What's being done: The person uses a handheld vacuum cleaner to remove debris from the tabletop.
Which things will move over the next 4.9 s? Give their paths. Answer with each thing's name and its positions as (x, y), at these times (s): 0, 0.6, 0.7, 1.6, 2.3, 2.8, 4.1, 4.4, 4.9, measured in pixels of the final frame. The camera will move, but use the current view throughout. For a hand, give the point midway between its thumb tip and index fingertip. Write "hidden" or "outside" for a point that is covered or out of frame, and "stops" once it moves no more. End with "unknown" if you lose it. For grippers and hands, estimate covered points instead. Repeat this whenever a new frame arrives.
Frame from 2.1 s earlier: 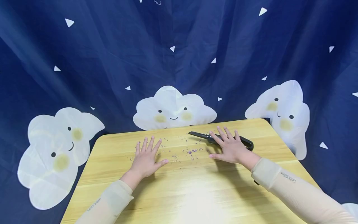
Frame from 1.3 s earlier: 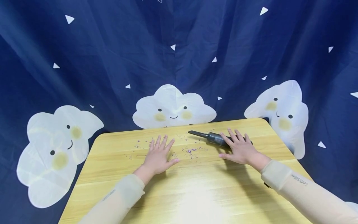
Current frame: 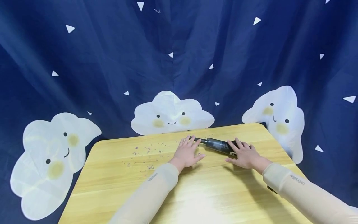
black handheld vacuum cleaner: (221, 146) (220, 145) (220, 145) (218, 152) (217, 155) stops
left hand: (202, 148) (201, 148) (200, 148) (201, 151) (206, 154) (207, 155) (210, 155) (209, 153) (208, 149)
right hand: (227, 151) (226, 151) (226, 151) (229, 155) (229, 159) stops

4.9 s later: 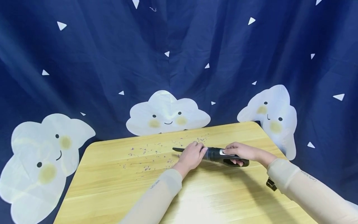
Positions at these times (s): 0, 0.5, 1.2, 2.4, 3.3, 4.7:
black handheld vacuum cleaner: (216, 155) (218, 149) (224, 147) (222, 147) (222, 148) (225, 150)
left hand: (205, 148) (207, 143) (212, 141) (211, 141) (212, 141) (215, 143)
right hand: (225, 156) (229, 149) (234, 147) (231, 147) (232, 147) (235, 149)

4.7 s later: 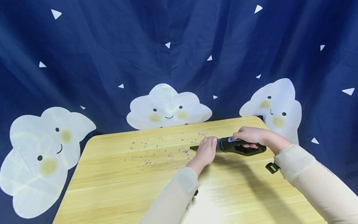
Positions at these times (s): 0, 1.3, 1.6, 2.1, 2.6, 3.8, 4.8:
black handheld vacuum cleaner: (227, 145) (236, 147) (235, 146) (230, 144) (227, 142) (222, 141) (223, 141)
left hand: (216, 138) (226, 140) (225, 139) (220, 137) (217, 135) (212, 133) (214, 132)
right hand: (237, 144) (247, 144) (246, 145) (239, 143) (236, 142) (230, 142) (231, 144)

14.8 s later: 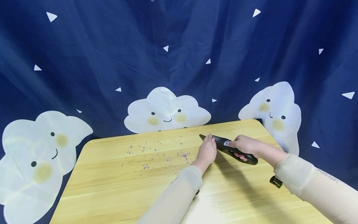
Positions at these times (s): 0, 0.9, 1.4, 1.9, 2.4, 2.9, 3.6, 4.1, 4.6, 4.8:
black handheld vacuum cleaner: (225, 145) (229, 147) (229, 150) (227, 151) (224, 153) (223, 155) (223, 155) (223, 156) stops
left hand: (212, 136) (216, 137) (214, 141) (211, 142) (208, 146) unknown
right hand: (230, 150) (235, 151) (237, 152) (234, 153) (232, 154) (232, 156) (232, 156) (233, 157) (235, 158) (235, 159)

